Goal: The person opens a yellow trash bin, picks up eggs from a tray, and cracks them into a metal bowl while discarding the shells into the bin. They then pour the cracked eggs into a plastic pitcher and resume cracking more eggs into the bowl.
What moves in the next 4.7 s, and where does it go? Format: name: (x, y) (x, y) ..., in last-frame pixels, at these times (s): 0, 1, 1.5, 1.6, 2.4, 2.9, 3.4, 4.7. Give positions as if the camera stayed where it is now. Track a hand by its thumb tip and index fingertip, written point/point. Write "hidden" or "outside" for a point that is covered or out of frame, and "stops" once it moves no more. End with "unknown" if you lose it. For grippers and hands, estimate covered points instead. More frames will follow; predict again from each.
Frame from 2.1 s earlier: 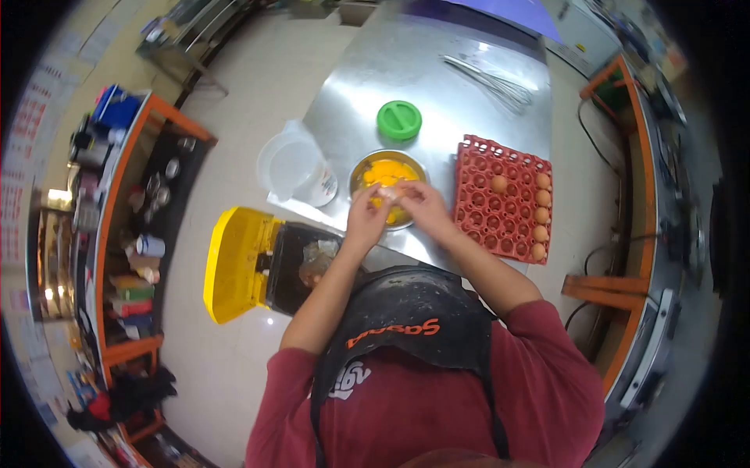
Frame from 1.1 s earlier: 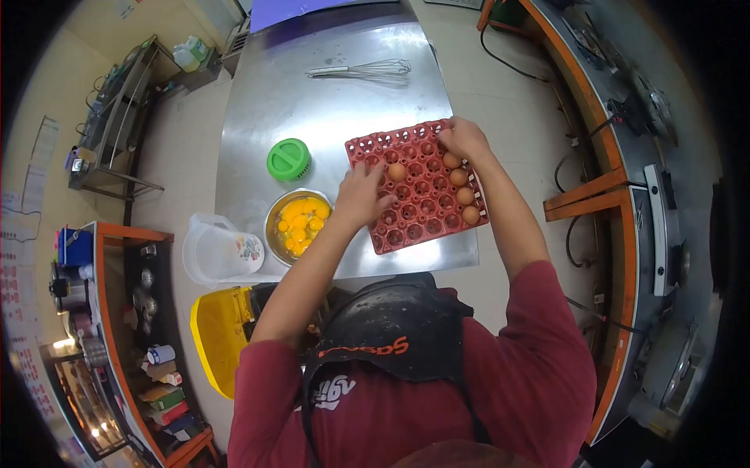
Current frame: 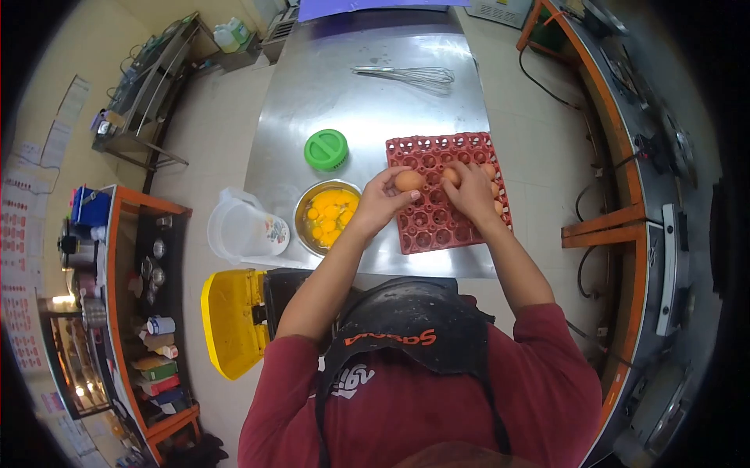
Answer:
brown egg: (408, 180) (332, 221) (333, 218) (334, 220) (322, 207) (286, 308) hidden hidden
brown egg: (489, 171) (489, 171) (489, 171) (489, 171) (489, 171) (489, 171) (485, 170) (466, 162)
left hand: (420, 194)/(412, 169) (329, 232)/(325, 215) (331, 229)/(330, 217) (332, 229)/(330, 216) (323, 220)/(315, 197) (288, 309)/(279, 303) (352, 277)/(344, 272) (456, 183)/(447, 170)
right hand: (446, 179)/(452, 163) (335, 228)/(333, 212) (339, 224)/(333, 210) (337, 226)/(333, 212) (334, 214)/(318, 187) (369, 228)/(357, 216) (476, 167)/(486, 159) (469, 162)/(477, 156)

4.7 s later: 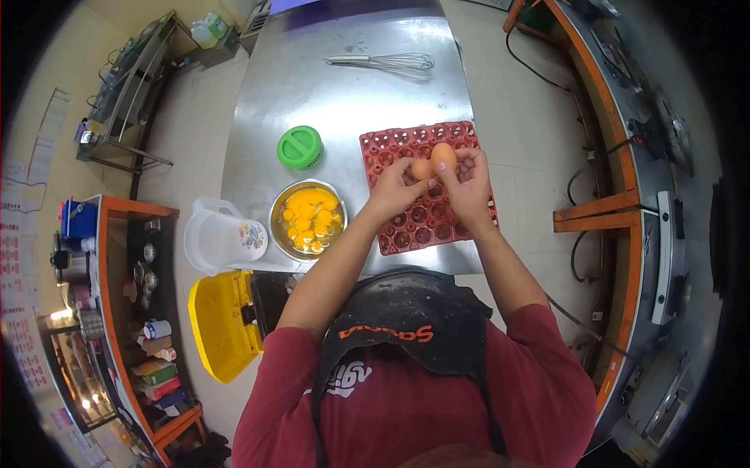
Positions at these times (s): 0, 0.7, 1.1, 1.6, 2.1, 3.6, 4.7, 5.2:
round metal bowl: (308, 219) (308, 219) (308, 219) (308, 219) (308, 219) (302, 214) (213, 208) (205, 201)
brown egg: (443, 158) (344, 207) (290, 238) (300, 234) (287, 227) hidden hidden hidden
left hand: (433, 181)/(424, 166) (349, 210)/(349, 192) (296, 247)/(288, 230) (308, 240)/(302, 226) (296, 237)/(284, 216) (311, 365)/(305, 366) (326, 371)/(327, 370) (328, 370)/(330, 367)
right hand: (446, 158)/(455, 151) (350, 193)/(351, 196) (305, 238)/(295, 223) (309, 238)/(301, 222) (308, 224)/(290, 212) (334, 223)/(336, 222) (222, 184)/(240, 188) (206, 173)/(223, 177)

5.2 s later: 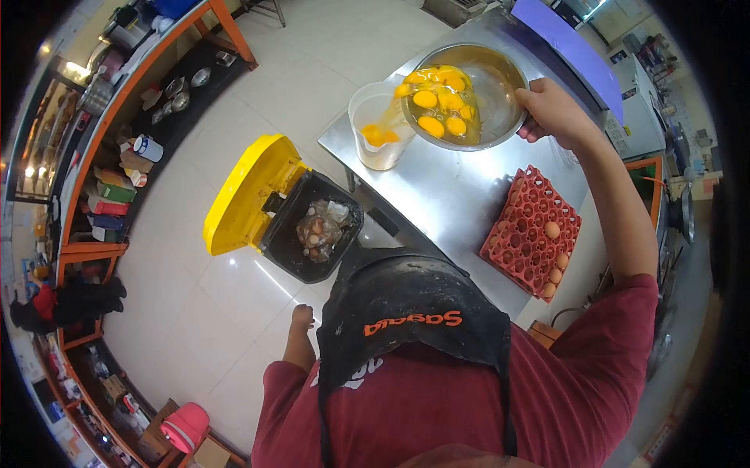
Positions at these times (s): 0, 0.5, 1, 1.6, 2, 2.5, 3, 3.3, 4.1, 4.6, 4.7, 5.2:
round metal bowl: (465, 97) (454, 81) (411, 77) (458, 125) (438, 182) stops
brown egg: (552, 230) (552, 230) (552, 230) (552, 230) (552, 230) (552, 230) (556, 233) (558, 236) (551, 247) stops
brown egg: (561, 261) (561, 261) (561, 261) (561, 261) (561, 261) (562, 259) (570, 262) (579, 248) (579, 250) (504, 203) (484, 198) (446, 188)
left hand: (310, 309)/(311, 308) (311, 309)/(311, 308) (310, 310)/(307, 304) (302, 314)/(301, 315) (305, 272)/(305, 265) (503, 246)/(495, 234) (552, 236)/(561, 229) (563, 247)/(565, 230) (554, 248)/(564, 234) (510, 211)/(510, 196) (492, 208)/(492, 191) (446, 200)/(449, 182)
right hand: (517, 94)/(515, 110) (490, 56)/(508, 78) (444, 66)/(457, 60) (497, 158)/(490, 167) (457, 212)/(454, 208) (563, 260)/(572, 258) (580, 266)/(574, 258) (580, 253)/(591, 249) (597, 255)/(585, 246) (516, 214)/(508, 205) (493, 210)/(490, 194) (451, 196)/(451, 183)

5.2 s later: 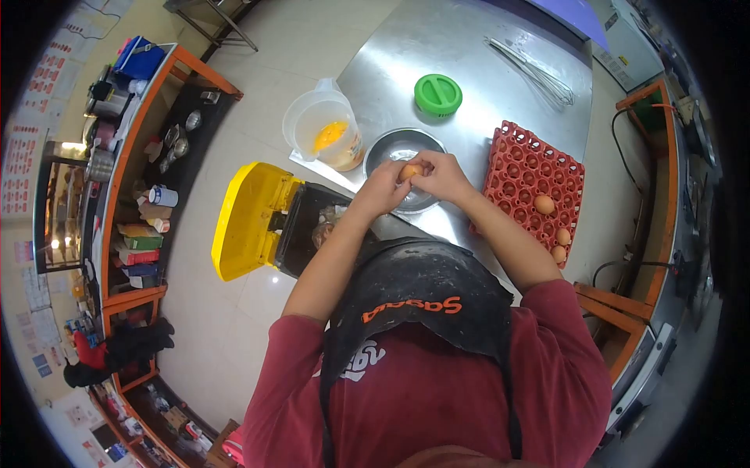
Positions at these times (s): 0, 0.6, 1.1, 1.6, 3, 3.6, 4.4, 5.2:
brown egg: (410, 172) (409, 160) (380, 189) hidden hidden hidden hidden hidden
brown egg: (562, 236) (562, 236) (562, 236) hidden (582, 206) (553, 199) (413, 167) (392, 168)
left hand: (410, 184)/(410, 165) (401, 171)/(397, 152) (372, 192)/(377, 183) (315, 244)/(317, 250) (560, 212)/(559, 194) (553, 191)/(550, 180) (418, 177)/(412, 162) (393, 177)/(394, 161)
right hand: (412, 179)/(412, 166) (421, 164)/(422, 151) (395, 190)/(397, 182) (560, 203)/(565, 195) (575, 212)/(588, 203) (573, 195)/(557, 193) (418, 175)/(416, 160) (422, 176)/(420, 148)

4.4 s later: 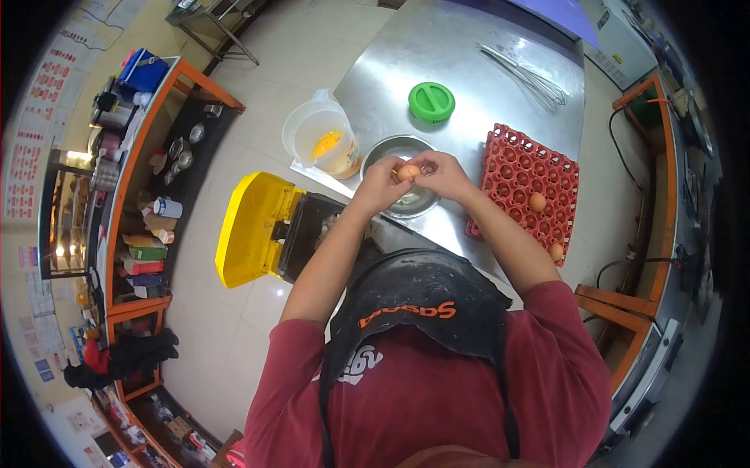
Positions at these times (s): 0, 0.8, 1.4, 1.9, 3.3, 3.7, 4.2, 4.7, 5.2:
brown egg: (408, 172) (387, 173) hidden hidden hidden hidden hidden hidden hidden
brown egg: (555, 252) (555, 252) (563, 250) (584, 254) (488, 177) (410, 177) (408, 165) (328, 216) hidden
left hand: (412, 181)/(406, 167) (388, 181)/(389, 166) (391, 237)/(379, 242) (535, 212)/(543, 189) (476, 180)/(474, 166) (412, 187)/(407, 173) (407, 174)/(407, 156) (315, 221)/(327, 214) (339, 266)/(328, 261)
right hand: (413, 179)/(411, 165) (415, 179)/(412, 152) (555, 262)/(558, 242) (577, 252)/(574, 248) (485, 164)/(467, 178) (417, 186)/(412, 169) (414, 178)/(411, 155) (414, 207)/(412, 186) (537, 208)/(538, 193)

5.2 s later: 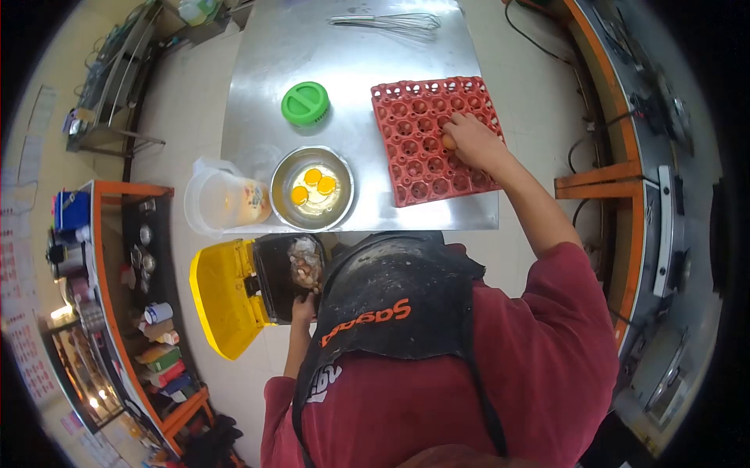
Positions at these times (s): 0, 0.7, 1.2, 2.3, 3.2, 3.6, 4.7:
brown egg: (450, 140) (506, 207) (506, 207) (285, 202) (299, 182) (304, 180) (307, 181)
left hand: (312, 291)/(302, 291) (303, 281)/(303, 292) (313, 283)/(312, 291) (289, 215)/(280, 198) (303, 194)/(290, 177) (303, 193)/(292, 176) (312, 192)/(300, 181)
right hand: (453, 145)/(446, 130) (503, 212)/(516, 201) (502, 213)/(512, 200) (294, 208)/(282, 189) (305, 187)/(296, 170) (311, 185)/(305, 169) (311, 185)/(308, 171)

